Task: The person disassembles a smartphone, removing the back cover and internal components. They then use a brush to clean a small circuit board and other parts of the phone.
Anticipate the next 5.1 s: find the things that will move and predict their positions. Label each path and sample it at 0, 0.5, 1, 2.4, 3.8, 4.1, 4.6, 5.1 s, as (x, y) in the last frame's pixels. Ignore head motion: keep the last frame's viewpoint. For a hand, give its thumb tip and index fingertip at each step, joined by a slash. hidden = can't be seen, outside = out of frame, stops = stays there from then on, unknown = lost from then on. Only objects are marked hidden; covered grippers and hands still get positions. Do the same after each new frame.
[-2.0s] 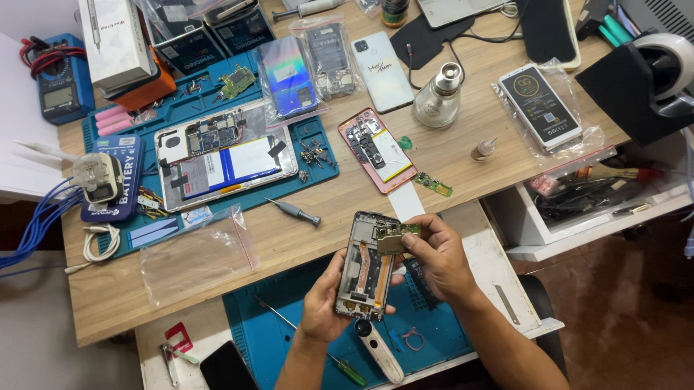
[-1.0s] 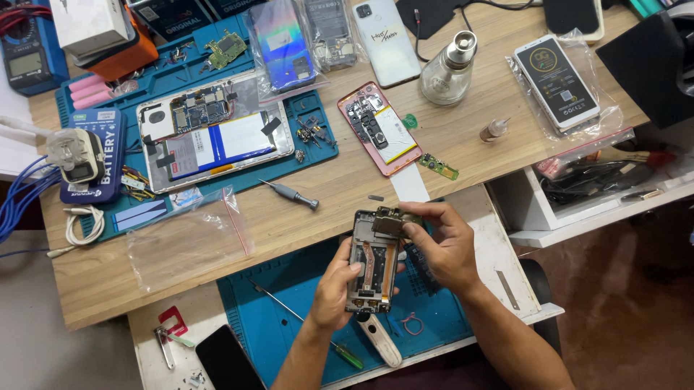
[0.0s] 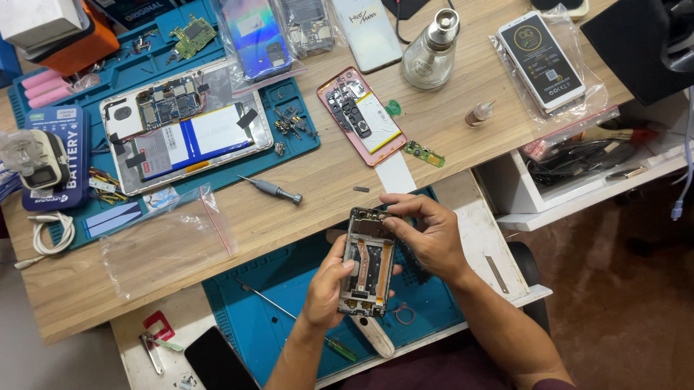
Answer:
opened smartphone chassis with orange flex cables: (368, 263) (364, 261) (366, 263) (366, 263) (365, 263) (365, 266) (363, 277) (366, 281)
green phone motherboard with metal shield: (372, 223) (401, 198) (374, 223) (369, 226) (366, 226) (365, 232) (358, 243) (353, 247)
left hand: (355, 260)/(368, 231) (351, 259)/(364, 228) (353, 262)/(368, 236) (355, 263)/(367, 231) (354, 264)/(366, 230) (340, 251)/(362, 240) (342, 250)/(349, 258) (353, 254)/(355, 246)
right hand: (387, 222)/(389, 211) (422, 203)/(428, 194) (390, 223)/(394, 215) (385, 223)/(387, 216) (381, 228)/(385, 201) (373, 237)/(370, 212) (368, 244)/(359, 217) (365, 246)/(364, 230)

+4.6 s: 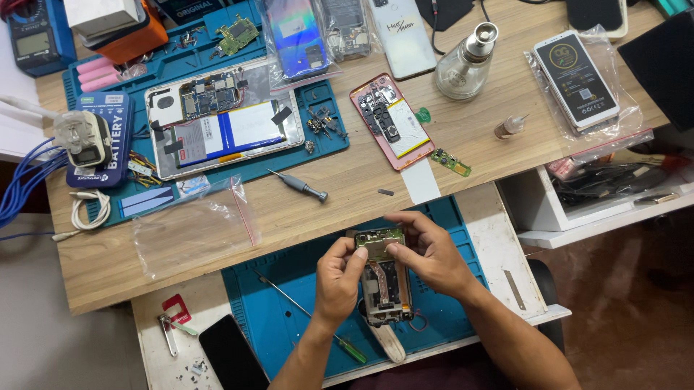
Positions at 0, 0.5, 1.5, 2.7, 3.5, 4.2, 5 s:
opened smartphone chassis with orange flex cables: (383, 277) (385, 281) (377, 277) (394, 294) (397, 298) (396, 298) (399, 290)
green phone motherboard with metal shield: (380, 244) (375, 248) (362, 241) (390, 262) (390, 261) (388, 259) (394, 257)
left hand: (364, 250)/(370, 258) (375, 254)/(377, 246) (362, 244)/(366, 246) (379, 264)/(387, 267) (378, 262)/(385, 270) (367, 257)/(378, 273) (379, 262)/(373, 282)
right hand: (390, 246)/(383, 219) (387, 247)/(386, 232) (386, 246)/(378, 220) (389, 244)/(391, 249) (393, 239)/(386, 245) (389, 254)/(379, 243) (387, 256)/(387, 254)

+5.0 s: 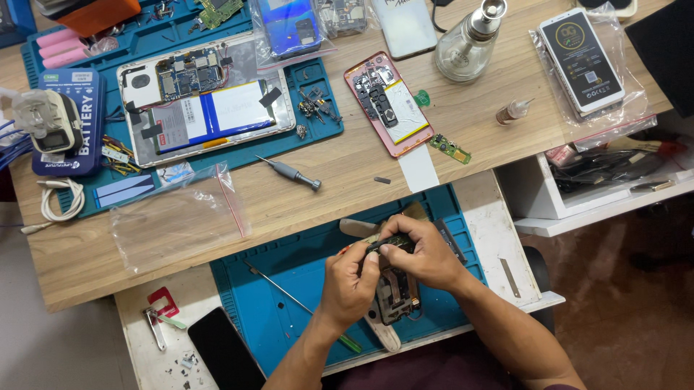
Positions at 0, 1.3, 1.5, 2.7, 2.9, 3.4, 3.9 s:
opened smartphone chassis with orange flex cables: (396, 282) (386, 270) (386, 270) (388, 274) (389, 277) (390, 280) (388, 275)
green phone motherboard with metal shield: (390, 248) (376, 245) stops

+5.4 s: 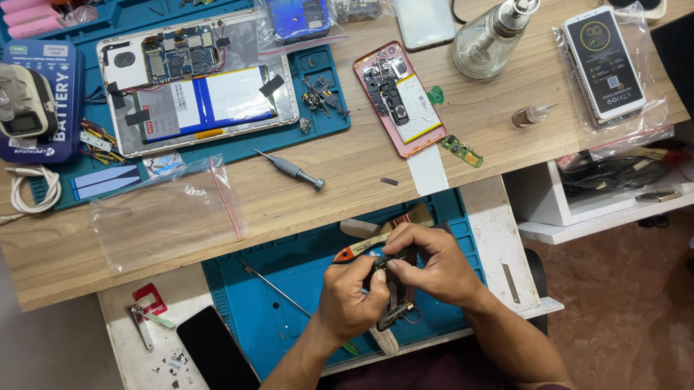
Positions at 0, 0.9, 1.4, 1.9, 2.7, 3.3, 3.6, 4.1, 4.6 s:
opened smartphone chassis with orange flex cables: (395, 291) (392, 289) (389, 279) (388, 277) (394, 290) (386, 271) (386, 266) (386, 267) (391, 270)
left hand: (381, 273)/(377, 282) (377, 277)/(381, 274) (374, 277)/(381, 267) (375, 277)/(380, 264) (378, 278)/(386, 272) (368, 277)/(373, 268) (367, 278)/(373, 265) (369, 281)/(374, 268) (366, 284)/(374, 270)
right hand: (389, 262)/(386, 253) (387, 270)/(397, 262) (387, 273)/(384, 268) (385, 268)/(386, 268) (391, 266)/(387, 253) (385, 277)/(382, 268) (382, 276)/(375, 269) (387, 283)/(378, 276) (387, 291)/(379, 281)

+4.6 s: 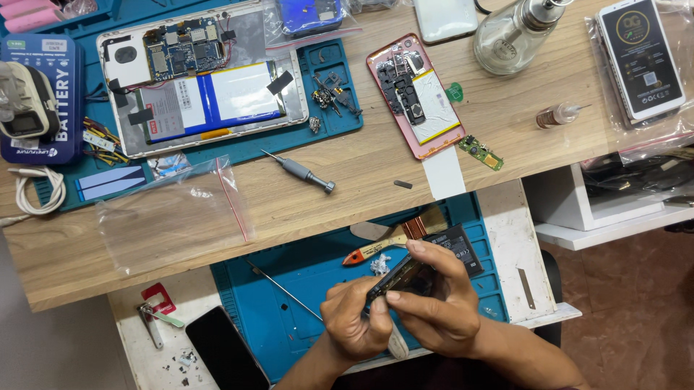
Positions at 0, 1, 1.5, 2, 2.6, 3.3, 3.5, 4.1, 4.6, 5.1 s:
opened smartphone chassis with orange flex cables: (406, 283) (407, 285) (407, 311) (406, 312) (403, 313) (407, 314) (407, 314) (408, 305) stops
left hand: (379, 297)/(386, 281) (377, 288)/(384, 280) (387, 286)/(393, 292) (392, 288)/(393, 296) (392, 288)/(379, 305) (389, 281)/(386, 297) (390, 281)/(391, 292) (392, 283)/(384, 297) stops
right hand: (401, 305)/(392, 296) (388, 300)/(385, 283) (403, 277)/(394, 261) (400, 277)/(399, 270) (398, 276)/(399, 269) (404, 271)/(394, 264) (402, 273)/(393, 262) (405, 275)/(399, 266) stops

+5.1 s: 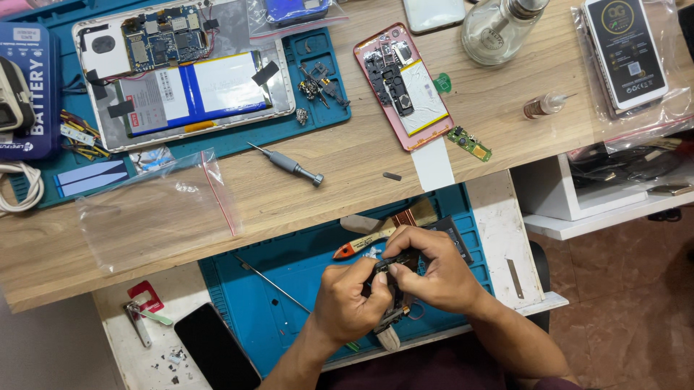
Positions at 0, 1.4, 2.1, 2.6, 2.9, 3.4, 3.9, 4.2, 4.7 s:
opened smartphone chassis with orange flex cables: (396, 292) (395, 293) (393, 277) (395, 279) (391, 283) (394, 273) (404, 274) (405, 275) (411, 281)
green phone motherboard with metal shield: (393, 268) (392, 269) (391, 268) (383, 269) (379, 266) (370, 240) (376, 245) (376, 245) (376, 258)
left hand: (382, 275)/(373, 289) (382, 276)/(377, 286) (379, 281)/(383, 264) (368, 283)/(376, 272) (366, 276)/(375, 277) (350, 254)/(366, 253) (348, 250)/(362, 253) (349, 250)/(361, 255) (356, 255)/(362, 259)
right hand: (392, 266)/(387, 259) (394, 268)/(387, 259) (394, 276)/(394, 273) (385, 297)/(374, 279) (382, 299)/(373, 273) (395, 268)/(387, 214) (403, 269)/(388, 215) (402, 270)/(387, 216) (404, 275)/(378, 226)

